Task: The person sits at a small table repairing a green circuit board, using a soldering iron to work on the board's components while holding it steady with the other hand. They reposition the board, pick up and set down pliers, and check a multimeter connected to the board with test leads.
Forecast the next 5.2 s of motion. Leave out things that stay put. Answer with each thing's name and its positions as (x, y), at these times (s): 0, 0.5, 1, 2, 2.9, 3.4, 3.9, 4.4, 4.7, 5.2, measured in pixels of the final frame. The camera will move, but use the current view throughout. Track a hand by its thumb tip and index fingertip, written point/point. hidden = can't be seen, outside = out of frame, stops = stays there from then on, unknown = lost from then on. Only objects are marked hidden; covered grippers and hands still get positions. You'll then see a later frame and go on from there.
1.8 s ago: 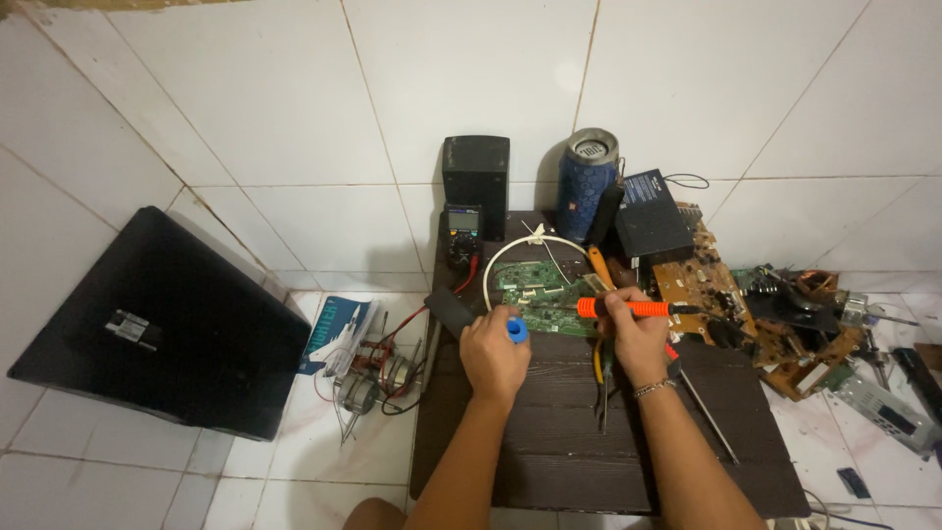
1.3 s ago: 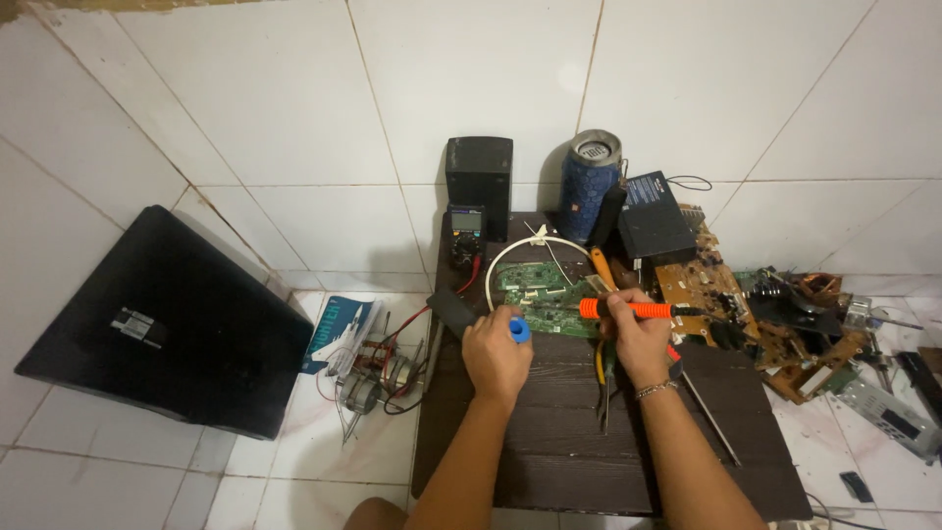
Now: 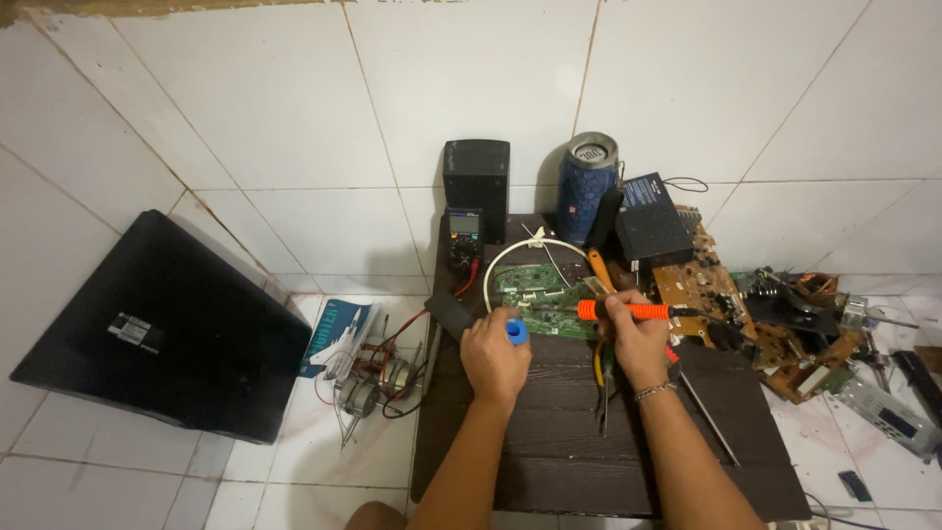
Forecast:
orange soldering iron: (606, 311) (610, 309) (605, 310) (602, 310) (613, 308) (650, 304) (622, 297) (641, 297) (629, 303) (612, 305)
left hand: (521, 334)/(516, 319) (522, 335)/(514, 320) (518, 333)/(514, 318) (516, 333)/(513, 318) (519, 331)/(512, 317) (518, 308)/(520, 303) (509, 322)/(512, 299) (509, 328)/(499, 291) (506, 335)/(500, 297) (510, 328)/(499, 292)
right hand: (608, 300)/(601, 306) (613, 297)/(605, 305) (607, 297)/(600, 304) (604, 300)/(597, 304) (617, 295)/(609, 302) (660, 291)/(650, 291) (618, 297)/(619, 283) (651, 286)/(644, 285) (636, 288)/(628, 291) (616, 292)/(609, 292)

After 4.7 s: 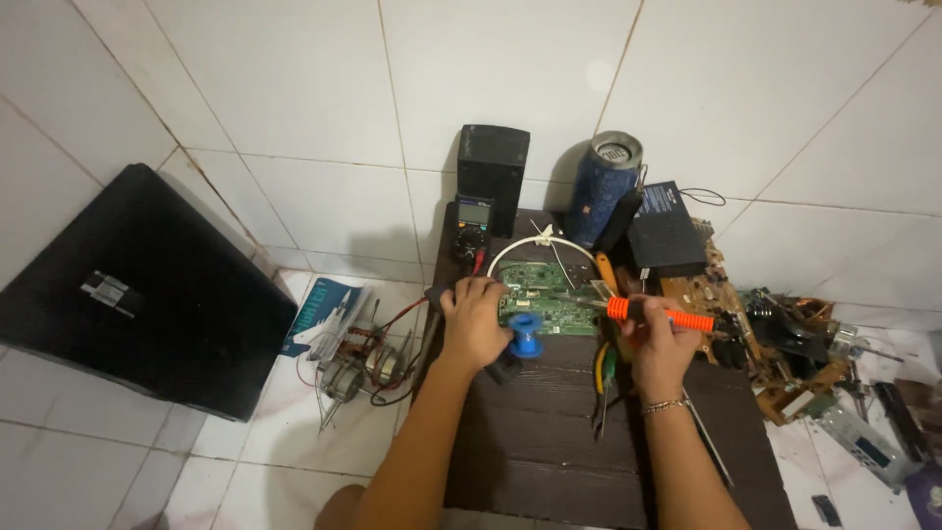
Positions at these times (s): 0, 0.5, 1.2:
orange soldering iron: (639, 312) (621, 313) (616, 311)
right hand: (648, 298)/(638, 300) (627, 299)/(618, 299) (622, 298)/(614, 300)

